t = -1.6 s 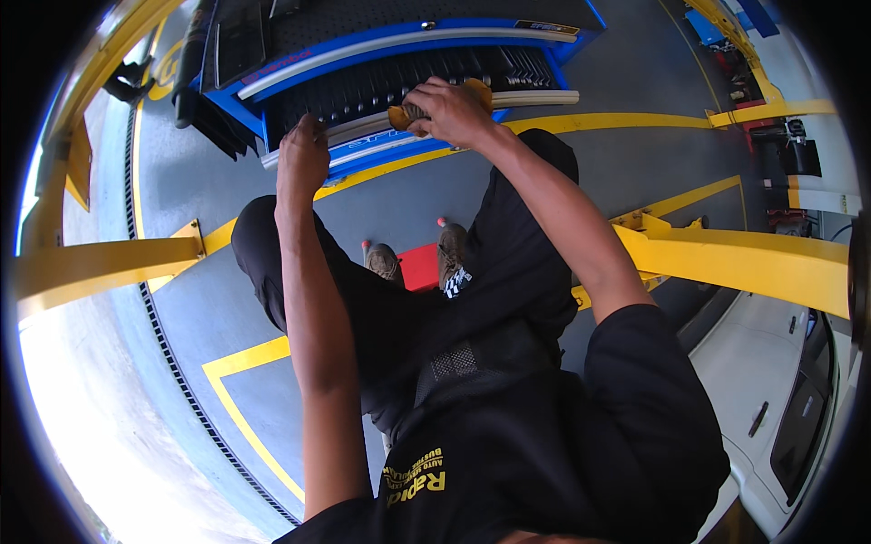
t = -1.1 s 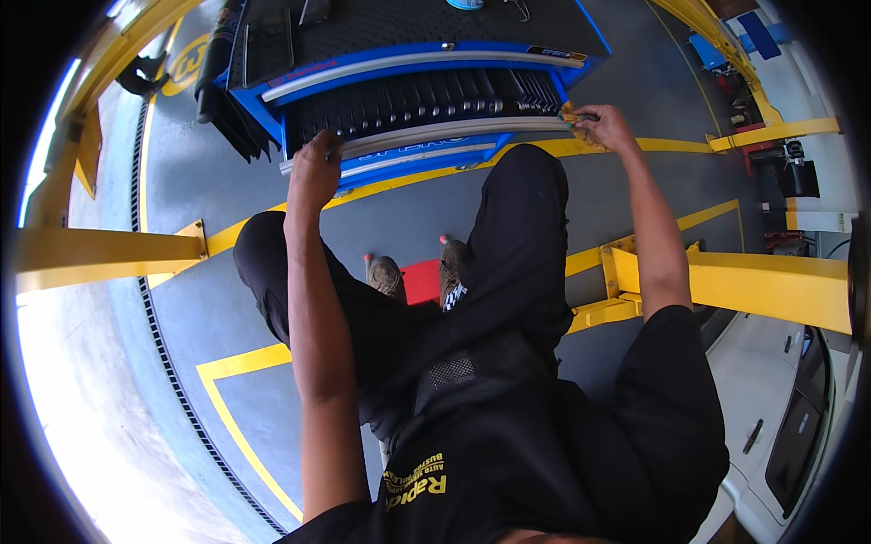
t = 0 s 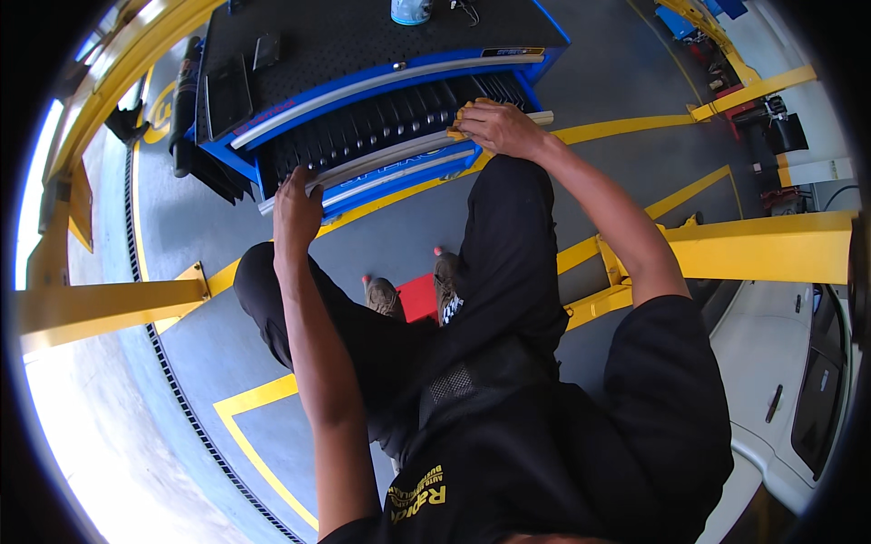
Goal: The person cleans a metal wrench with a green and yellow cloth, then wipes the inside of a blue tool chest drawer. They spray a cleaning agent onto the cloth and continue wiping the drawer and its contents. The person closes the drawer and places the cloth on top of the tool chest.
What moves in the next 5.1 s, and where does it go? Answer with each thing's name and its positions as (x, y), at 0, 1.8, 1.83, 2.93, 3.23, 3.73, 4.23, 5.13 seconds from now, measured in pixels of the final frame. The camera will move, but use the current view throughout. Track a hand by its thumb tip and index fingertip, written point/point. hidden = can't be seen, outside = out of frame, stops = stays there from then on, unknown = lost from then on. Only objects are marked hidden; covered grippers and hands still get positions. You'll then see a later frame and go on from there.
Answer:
green and yellow cloth: (471, 120) (308, 168) (309, 166) (292, 175) (277, 179) (266, 194) (314, 193) (298, 171)
left hand: (316, 184)/(310, 170) (320, 184)/(308, 163) (328, 182)/(318, 160) (313, 186)/(296, 160) (302, 198)/(284, 171) (292, 204)/(270, 196) (317, 191)/(312, 188) (325, 190)/(310, 176)
right hand: (473, 136)/(465, 126) (373, 129)/(377, 130) stops

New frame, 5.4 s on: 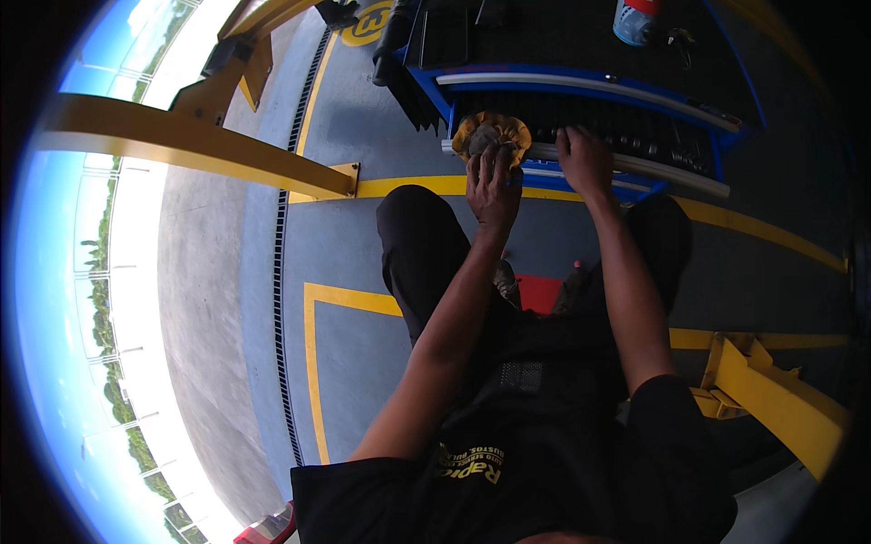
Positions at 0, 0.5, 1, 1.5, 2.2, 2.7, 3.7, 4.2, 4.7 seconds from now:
green and yellow cloth: (491, 137) (516, 143) (440, 149) (444, 148) (438, 142) (434, 144) (444, 166) (441, 151) (447, 145)
left hand: (508, 167)/(501, 146) (522, 170)/(518, 152) (458, 156)/(442, 148) (474, 155)/(449, 141) (456, 159)/(448, 141) (451, 162)/(442, 144) (433, 165)/(430, 157) (434, 150)/(440, 138) (445, 143)/(439, 139)

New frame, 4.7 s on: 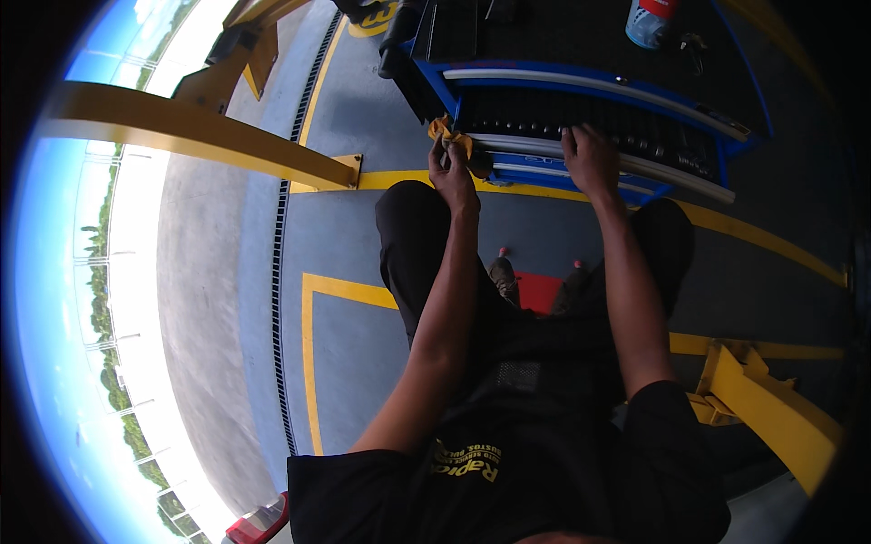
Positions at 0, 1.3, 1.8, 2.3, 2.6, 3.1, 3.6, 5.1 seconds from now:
green and yellow cloth: (453, 141) (527, 133) (519, 132) (491, 128) (546, 131) (466, 130) (516, 130) (474, 129)
left hand: (451, 139)/(445, 135) (541, 157)/(539, 138) (531, 154)/(536, 143) (508, 149)/(508, 136) (566, 154)/(572, 143) (476, 149)/(483, 137) (525, 152)/(530, 138) (495, 146)/(496, 136)
right hand: (564, 131)/(571, 141) (569, 127)/(573, 133) (567, 121)/(570, 129) (577, 116)/(573, 128) (578, 111)/(575, 120) stops

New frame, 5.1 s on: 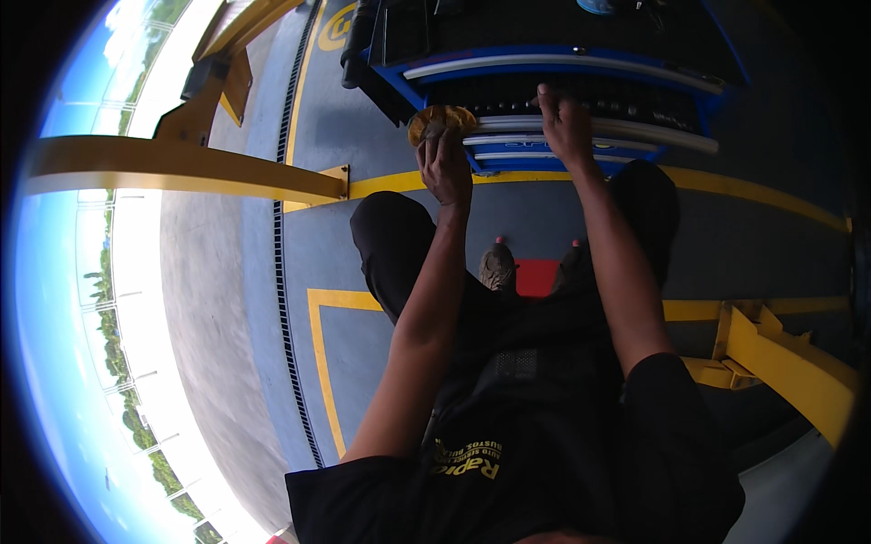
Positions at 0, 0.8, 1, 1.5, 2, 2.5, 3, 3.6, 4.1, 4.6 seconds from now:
green and yellow cloth: (441, 125) (506, 137) (542, 123) (539, 116) (690, 137) (631, 122) (683, 130) (542, 96) (659, 112) (494, 111)
blue tool chest drawer with wrenches: (566, 121) (567, 121) (567, 121) (573, 120) (561, 127) (576, 122) (565, 93) (560, 78) stops
left hand: (465, 139)/(464, 128) (480, 134)/(496, 127) (464, 127)/(472, 115) (471, 125)/(468, 116) (468, 131)/(466, 123) (456, 127)/(451, 116) (490, 112)/(477, 98) (469, 137)/(466, 136) (459, 151)/(459, 150) (480, 159)/(475, 156)
right hand: (540, 87)/(536, 104) (533, 119)/(526, 123) (567, 119)/(568, 114) (519, 129)/(531, 120) (679, 131)/(685, 129) (630, 119)/(642, 119) (677, 124)/(683, 126) (519, 90)/(526, 88) (648, 105)/(671, 112) (502, 106)/(502, 101)

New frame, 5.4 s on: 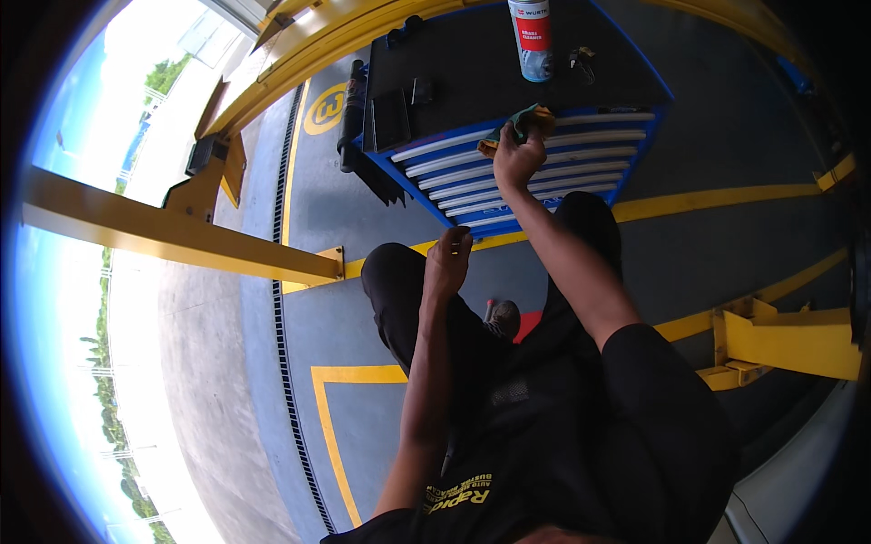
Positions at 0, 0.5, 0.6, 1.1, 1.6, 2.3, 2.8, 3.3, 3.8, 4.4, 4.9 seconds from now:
green and yellow cloth: (521, 128) (527, 133) (528, 133) (524, 136) (511, 130) (495, 141) (499, 136) (474, 137) (491, 133) (461, 146) (423, 180)
left hand: (468, 235)/(464, 229) (463, 248)/(458, 242) (461, 248)/(456, 242) (479, 245)/(474, 237) (486, 251)/(484, 241) (458, 181)/(465, 179) (477, 151)/(487, 145) (479, 151)/(468, 138) (477, 163)/(473, 147) (444, 165)/(448, 156) (427, 164)/(420, 165)
right hand: (506, 126)/(515, 123) (507, 133)/(515, 130) (513, 130)/(520, 128) (518, 130)/(523, 128) (490, 148)/(497, 130) (482, 143)/(489, 133) (499, 133)/(506, 127) (487, 125)/(486, 128) (507, 122)/(505, 123) (464, 134)/(468, 133) (460, 160)/(457, 167)

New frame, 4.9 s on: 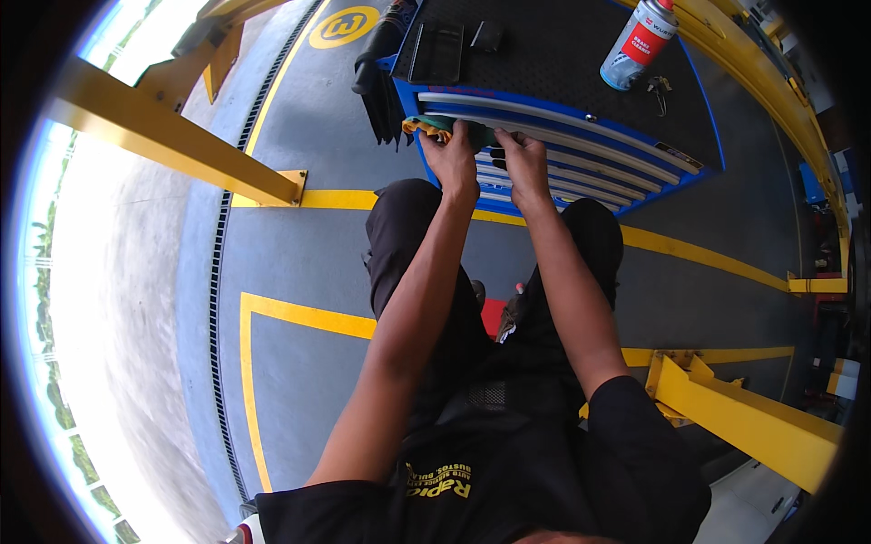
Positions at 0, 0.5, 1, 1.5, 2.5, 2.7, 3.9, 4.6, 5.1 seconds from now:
green and yellow cloth: (446, 131) (482, 101) (493, 90) (474, 95) (453, 129) (390, 95) (450, 103) (398, 127) (437, 122)
left hand: (461, 116)/(449, 113) (498, 101)/(491, 96) (510, 106)/(500, 89) (495, 103)/(486, 94) (448, 134)/(445, 130) (417, 112)/(398, 100) (463, 127)/(445, 95) (410, 120)/(390, 108) (429, 124)/(414, 109)
right hand: (499, 125)/(490, 132) (540, 130)/(530, 140) (547, 134)/(538, 140) (552, 136)/(544, 145) (537, 142)/(533, 146) (541, 144)/(536, 148) (514, 154)/(518, 157) (505, 157)/(507, 161) (499, 159)/(504, 163)

